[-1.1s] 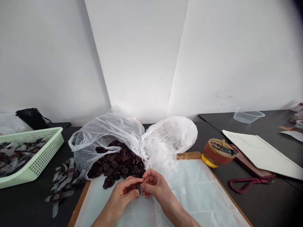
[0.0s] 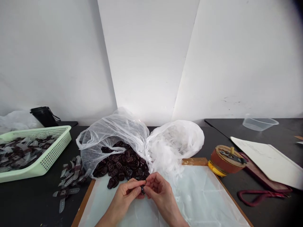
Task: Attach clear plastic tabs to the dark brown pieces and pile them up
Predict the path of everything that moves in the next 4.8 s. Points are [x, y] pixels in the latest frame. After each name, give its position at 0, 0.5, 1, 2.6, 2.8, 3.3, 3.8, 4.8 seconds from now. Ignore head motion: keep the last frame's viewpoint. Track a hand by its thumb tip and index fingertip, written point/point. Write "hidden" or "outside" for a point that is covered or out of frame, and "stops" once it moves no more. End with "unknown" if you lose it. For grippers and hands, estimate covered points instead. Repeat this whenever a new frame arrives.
dark brown plastic piece: [143, 190] [143, 191] [144, 190] hidden hidden [90, 189] stops
clear plastic tab: hidden [137, 188] [138, 187] hidden hidden [88, 182] stops
clear plastic tab: hidden hidden hidden hidden [166, 178] [155, 180] [149, 183] [139, 187]
left hand: [143, 187]/[148, 185] [138, 186]/[136, 181] [135, 181]/[133, 182] [92, 169]/[92, 168] [117, 172]/[119, 172] [142, 190]/[143, 196] [138, 195]/[140, 201] [139, 191]/[134, 189]
right hand: [142, 186]/[147, 183] [140, 194]/[136, 186] [142, 192]/[138, 185] [181, 176]/[174, 175] [166, 176]/[167, 178] [147, 185]/[152, 186] [145, 209]/[142, 204] [143, 193]/[142, 188]

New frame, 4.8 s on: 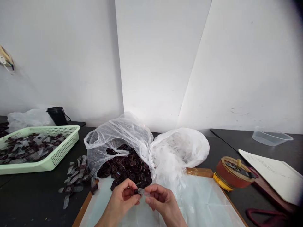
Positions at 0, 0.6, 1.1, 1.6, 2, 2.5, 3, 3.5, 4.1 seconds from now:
dark brown plastic piece: [136, 192] [140, 196] [138, 195] [139, 195] [138, 195] [139, 196] stops
left hand: [141, 195]/[136, 193] [143, 203]/[135, 197] [141, 203]/[135, 196] [141, 206]/[140, 190] [141, 207]/[140, 191] [142, 207]/[141, 192] [143, 206]/[141, 193] [143, 205]/[141, 192] [141, 200]/[140, 194]
right hand: [145, 198]/[145, 192] [143, 197]/[143, 200] [146, 196]/[146, 200] [147, 196]/[146, 202] [148, 196]/[147, 201] [148, 196]/[147, 201] [147, 195]/[147, 199] [145, 198]/[142, 200] [144, 199]/[146, 203]

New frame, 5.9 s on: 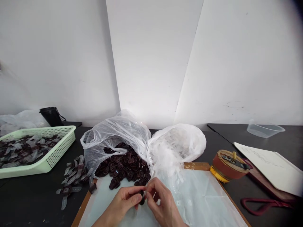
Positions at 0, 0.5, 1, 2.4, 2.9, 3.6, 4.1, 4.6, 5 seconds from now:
dark brown plastic piece: [142, 197] [141, 196] [141, 191] [142, 193] [141, 193] [141, 191] [141, 191] [142, 192] [144, 195]
clear plastic tab: [144, 195] [143, 192] hidden hidden hidden hidden hidden hidden [140, 187]
left hand: [142, 195]/[147, 188] [142, 194]/[147, 185] [141, 192]/[144, 184] [144, 200]/[146, 188] [142, 199]/[145, 187] [143, 197]/[144, 186] [142, 197]/[144, 185] [140, 190]/[142, 187] [131, 191]/[132, 191]
right hand: [148, 194]/[147, 198] [145, 188]/[145, 192] [141, 195]/[141, 197] [145, 196]/[140, 197] [144, 198]/[140, 198] [147, 194]/[143, 199] [146, 193]/[142, 198] [143, 199]/[140, 194] [147, 200]/[142, 195]

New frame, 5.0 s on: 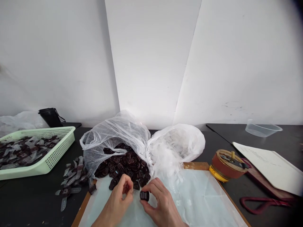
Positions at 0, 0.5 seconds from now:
left hand: [131, 192]/[132, 191] [137, 191]/[139, 192]

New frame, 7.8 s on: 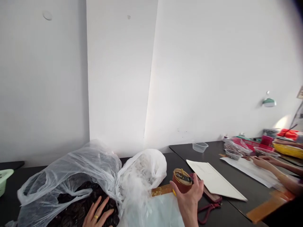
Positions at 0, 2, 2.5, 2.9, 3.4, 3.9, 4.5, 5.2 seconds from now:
round brown and yellow container: [182, 181] hidden hidden hidden [183, 188] [185, 185] [183, 185] [184, 188]

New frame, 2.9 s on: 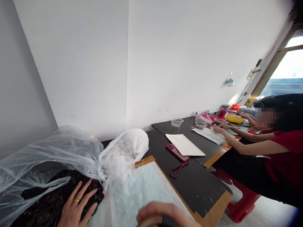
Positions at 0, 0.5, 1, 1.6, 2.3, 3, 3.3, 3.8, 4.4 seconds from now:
clear plastic tab: hidden hidden hidden hidden hidden [102, 198] [104, 193] [106, 197] [108, 200]
left hand: [95, 204]/[97, 189] [95, 201]/[97, 190] [93, 201]/[98, 189] [98, 210]/[104, 202] [99, 205]/[104, 198] [98, 205]/[105, 190] [97, 205]/[104, 192] [101, 217]/[108, 201] [100, 202]/[105, 195]

